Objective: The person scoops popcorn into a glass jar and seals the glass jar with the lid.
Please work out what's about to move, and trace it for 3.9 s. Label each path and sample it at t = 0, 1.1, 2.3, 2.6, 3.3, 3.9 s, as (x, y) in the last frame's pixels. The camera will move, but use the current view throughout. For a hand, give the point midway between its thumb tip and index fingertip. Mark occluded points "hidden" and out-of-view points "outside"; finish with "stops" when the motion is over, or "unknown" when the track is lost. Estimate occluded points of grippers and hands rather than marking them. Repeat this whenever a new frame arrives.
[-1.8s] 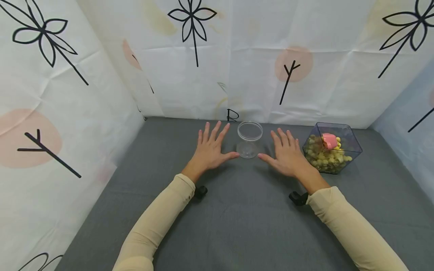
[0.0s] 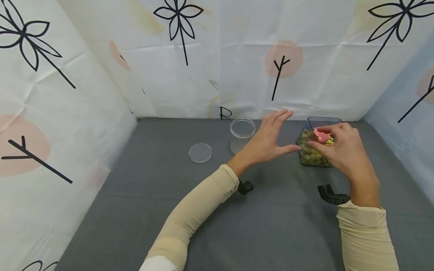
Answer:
pink plastic scoop: (322, 135) (333, 128) (334, 129) (334, 129) (331, 135) (329, 137)
left hand: (296, 130) (318, 131) stops
right hand: (314, 138) (341, 121) (339, 121) (340, 121) (346, 122) (345, 126)

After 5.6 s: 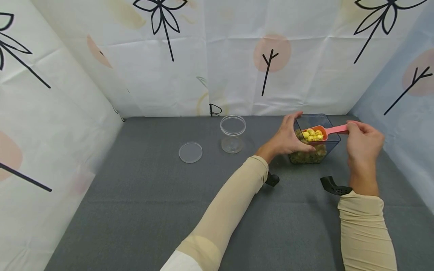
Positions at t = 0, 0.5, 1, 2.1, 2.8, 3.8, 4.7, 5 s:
pink plastic scoop: (325, 132) (322, 134) (326, 133) (331, 128) (333, 122) (306, 111) (270, 111) (262, 113)
left hand: (310, 130) (310, 129) (310, 129) (309, 128) (306, 122) (282, 112) (246, 111) (240, 113)
right hand: (348, 120) (344, 123) (350, 124) (359, 122) (362, 114) (332, 101) (293, 101) (284, 103)

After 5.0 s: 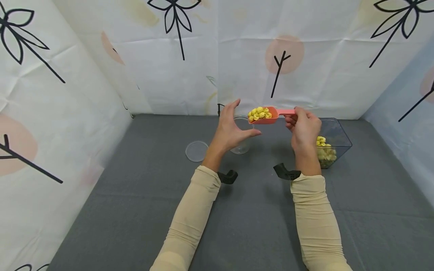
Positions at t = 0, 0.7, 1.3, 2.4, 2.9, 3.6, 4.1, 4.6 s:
pink plastic scoop: (272, 114) (267, 118) (266, 120) (266, 117) (265, 117) (272, 112) (290, 108) (306, 110)
left hand: (249, 114) (246, 120) (246, 123) (245, 124) (245, 124) (246, 120) (251, 113) (264, 113)
right hand: (295, 106) (291, 109) (289, 111) (288, 105) (287, 106) (299, 104) (320, 101) (339, 102)

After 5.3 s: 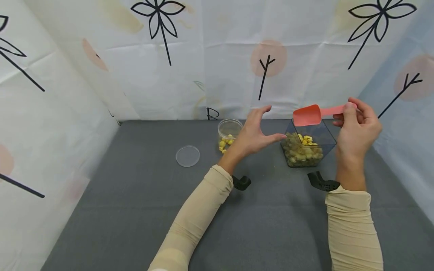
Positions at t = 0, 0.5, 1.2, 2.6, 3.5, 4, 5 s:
pink plastic scoop: (317, 114) (322, 124) (318, 128) (313, 132) (313, 133) (311, 137) (317, 136)
left hand: (278, 121) (291, 126) (301, 128) (308, 131) stops
right hand: (348, 100) (344, 105) (326, 113) (317, 120) (321, 121) (324, 121) (337, 121)

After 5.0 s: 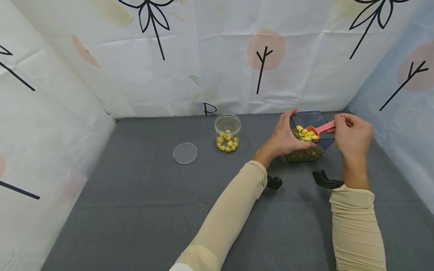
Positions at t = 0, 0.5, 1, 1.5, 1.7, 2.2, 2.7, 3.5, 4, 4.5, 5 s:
pink plastic scoop: (317, 131) (318, 130) (319, 130) (323, 129) (324, 129) (327, 126) (331, 125) (332, 124) (328, 123) (326, 117) (315, 112)
right hand: (337, 114) (338, 114) (341, 115) (346, 117) (348, 117) (354, 117) (359, 115) (360, 113) (355, 113) (355, 108) (343, 102)

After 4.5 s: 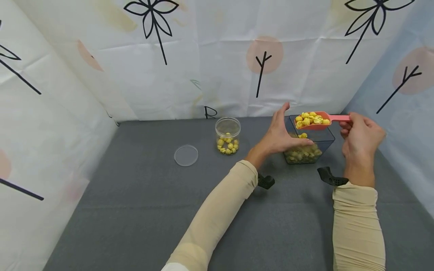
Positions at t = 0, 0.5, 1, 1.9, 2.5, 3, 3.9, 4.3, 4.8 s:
pink plastic scoop: (323, 120) (313, 115) (297, 112) (268, 110) (256, 114) (252, 117) (249, 119) stops
left hand: (301, 120) (292, 114) (282, 110) (253, 108) (236, 114) (231, 118) (231, 123) stops
right hand: (351, 111) (340, 104) (321, 102) (291, 98) (277, 104) (273, 106) (269, 107) (269, 106) (266, 102)

